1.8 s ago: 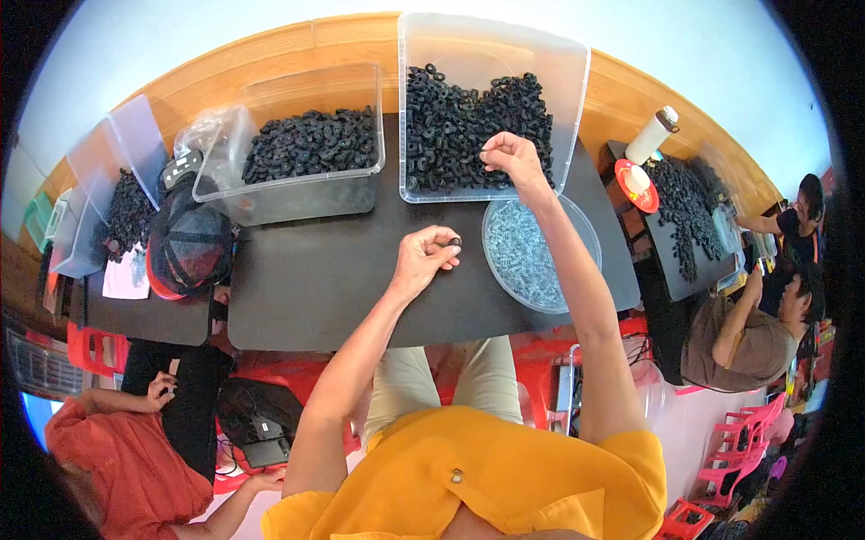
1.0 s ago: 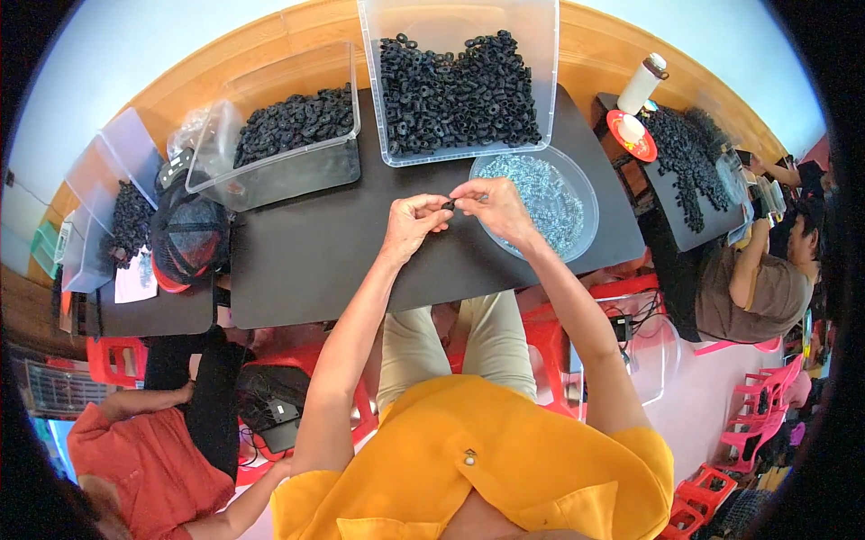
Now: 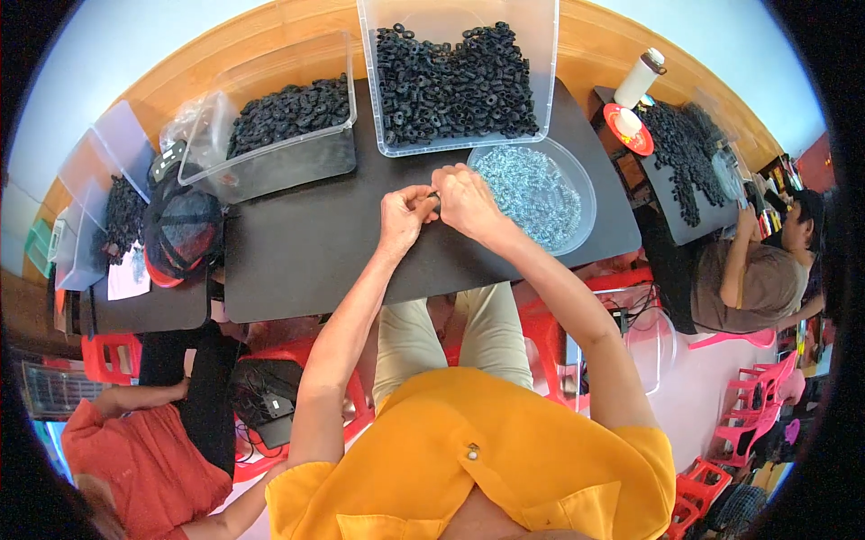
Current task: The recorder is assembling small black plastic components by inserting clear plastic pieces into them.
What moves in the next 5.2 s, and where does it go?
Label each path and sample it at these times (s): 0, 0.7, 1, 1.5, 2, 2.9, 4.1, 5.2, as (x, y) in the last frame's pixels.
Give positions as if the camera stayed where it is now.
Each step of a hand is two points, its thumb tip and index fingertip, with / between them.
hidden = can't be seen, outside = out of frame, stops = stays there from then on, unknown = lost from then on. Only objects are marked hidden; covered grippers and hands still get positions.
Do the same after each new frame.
small black plastic ring: (434, 197) (419, 187) (412, 183) (401, 175) hidden hidden hidden hidden
small black plastic ring: hidden hidden hidden hidden hidden (423, 123) (454, 208) (457, 210)
small clear plastic piece: hidden hidden hidden hidden hidden hidden (525, 187) (461, 206)
left hand: (435, 198)/(436, 194) (428, 196)/(431, 201) (423, 196)/(424, 200) (403, 177)/(400, 173) (281, 90)/(265, 80) (421, 127)/(422, 121) (455, 213)/(452, 207) (463, 214)/(460, 209)
right hand: (437, 209)/(444, 189) (432, 206)/(429, 190) (423, 205)/(421, 192) (426, 230)/(427, 189) (426, 262)/(430, 241) (427, 263)/(430, 255) (532, 194)/(528, 186) (466, 205)/(470, 201)

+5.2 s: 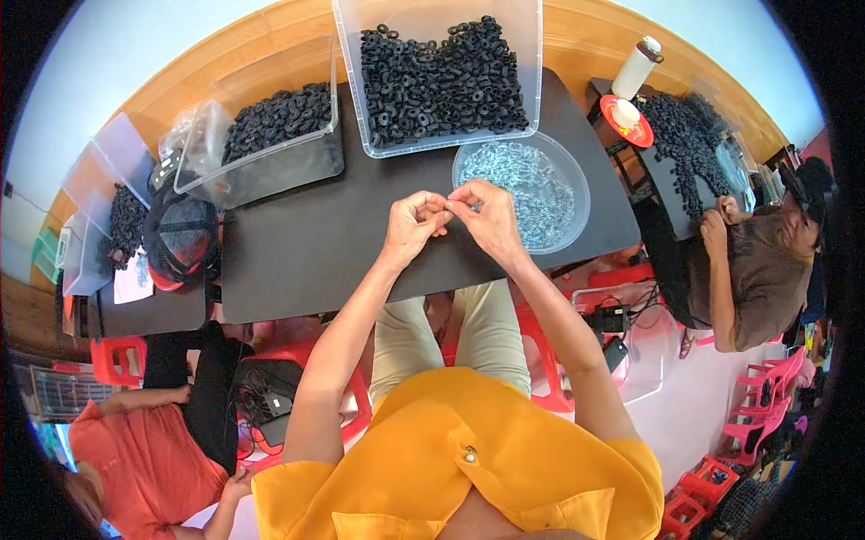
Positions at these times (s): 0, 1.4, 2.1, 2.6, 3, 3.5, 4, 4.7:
small black plastic ring: hidden hidden (440, 117) (464, 190) (463, 199) (467, 192) (457, 191) (450, 197)
right hand: (452, 203)/(456, 198) (438, 104)/(428, 100) (447, 113)/(440, 110) (471, 188)/(463, 186) (470, 196)/(461, 194) (474, 191)/(461, 185) (462, 187)/(453, 185) (454, 198)/(451, 194)

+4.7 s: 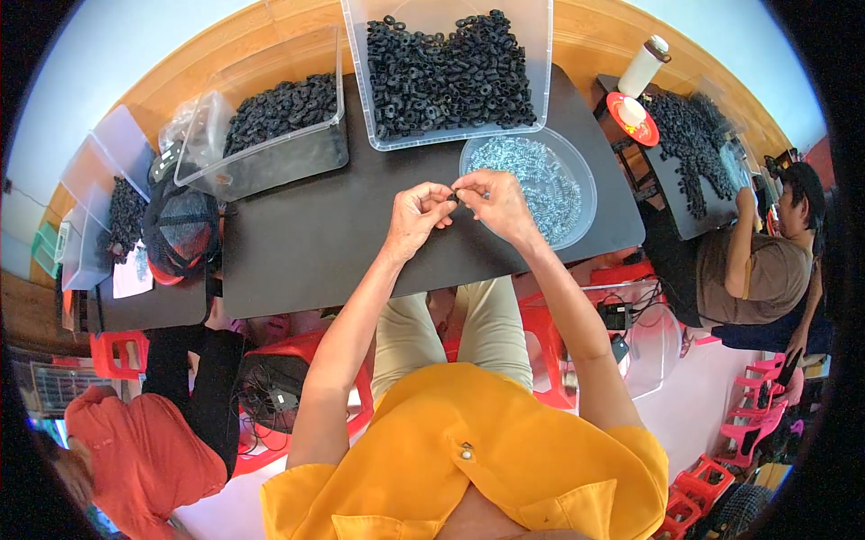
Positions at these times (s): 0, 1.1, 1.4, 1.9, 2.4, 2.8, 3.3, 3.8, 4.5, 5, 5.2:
small black plastic ring: (451, 198) (439, 191) (437, 190) (435, 189) (432, 187) (440, 187) (433, 189) (426, 191) hidden hidden hidden
small black plastic ring: (457, 192) (442, 188) (440, 188) (438, 187) (435, 185) (443, 186) hidden hidden hidden hidden hidden
left hand: (453, 203)/(452, 196) (440, 194)/(439, 190) (435, 195)/(437, 192) (433, 194)/(435, 188) (433, 188)/(432, 183) (432, 187)/(441, 197) (435, 192)/(439, 210) (419, 185)/(431, 195) (290, 89)/(278, 80) (434, 130)/(435, 122) (448, 138)/(442, 122)
right hand: (462, 193)/(458, 188) (449, 200)/(442, 185) (444, 202)/(438, 180) (438, 201)/(431, 182) (436, 198)/(436, 171) (441, 195)/(447, 178) (442, 201)/(450, 191) (436, 212)/(435, 164) (430, 253)/(431, 245) stops

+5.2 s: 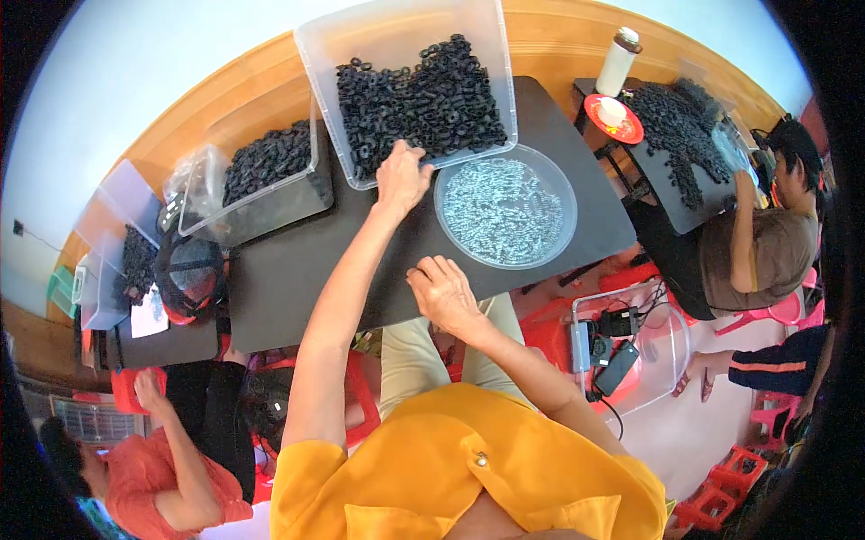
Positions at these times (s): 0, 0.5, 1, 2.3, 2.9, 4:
small black plastic ring: hidden hidden (418, 215) (423, 222) (426, 224) (429, 231)
small clear plastic piece: hidden hidden hidden (518, 196) (469, 227) (431, 230)
left hand: (428, 168)/(421, 154) (435, 166)/(428, 161) (416, 217)/(417, 203) (422, 228)/(424, 213) (427, 232)/(428, 214) (427, 237)/(423, 224)
right hand: (418, 284)/(417, 279) (418, 279)/(417, 274) (415, 295)/(413, 291) (522, 200)/(520, 191) (475, 231)/(472, 225) (438, 228)/(440, 224)

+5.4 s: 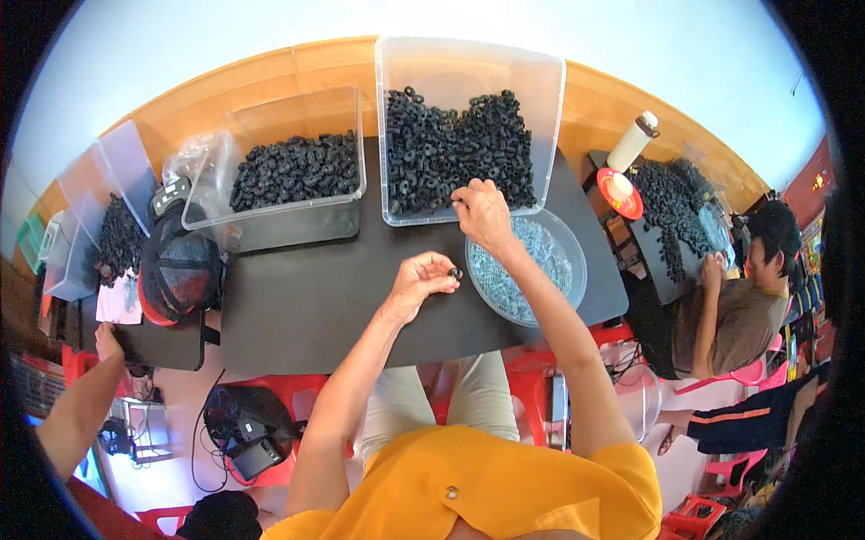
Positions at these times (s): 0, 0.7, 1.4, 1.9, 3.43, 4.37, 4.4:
small black plastic ring: (456, 273) (456, 275) (453, 275) (453, 268) hidden (430, 262) (430, 263)
small black plastic ring: hidden hidden (456, 128) (471, 260) hidden (433, 264) (433, 264)
left hand: (453, 280)/(451, 269) (454, 280)/(452, 270) (452, 281)/(450, 271) (452, 273)/(450, 264) (429, 271)/(426, 263) (426, 263)/(424, 258) (426, 263)/(423, 257)
right hand: (459, 205)/(458, 201) (454, 140)/(444, 136) (458, 132)/(461, 128) (478, 259)/(472, 253) (422, 274)/(432, 261) (433, 271)/(436, 259) (433, 274)/(437, 260)

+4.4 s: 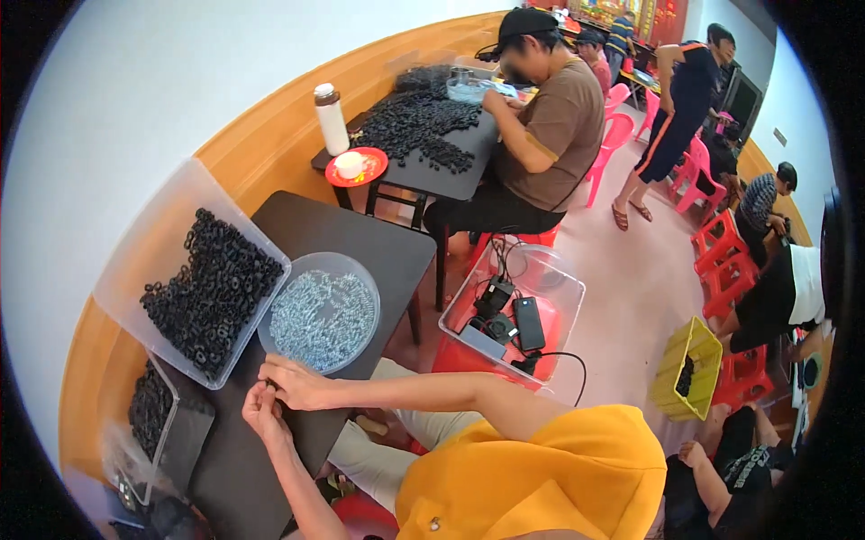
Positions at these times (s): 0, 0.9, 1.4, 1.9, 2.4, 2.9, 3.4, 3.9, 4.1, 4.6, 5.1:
left hand: (269, 385)/(265, 383) (270, 388)/(265, 382) (273, 384)/(269, 381) (268, 382)/(278, 377) (272, 383)/(279, 382) (270, 383)/(276, 379) (255, 388)/(262, 385) (122, 401)/(113, 397) (174, 369)/(171, 366) (244, 308)/(237, 296) (221, 313)/(217, 308)
right hand: (276, 389)/(268, 379) (276, 396)/(266, 390) (280, 387)/(262, 371) (282, 383)/(265, 365) (284, 387)/(272, 372) (284, 387)/(264, 364) (316, 412)/(309, 407) (316, 414)/(309, 412) stops

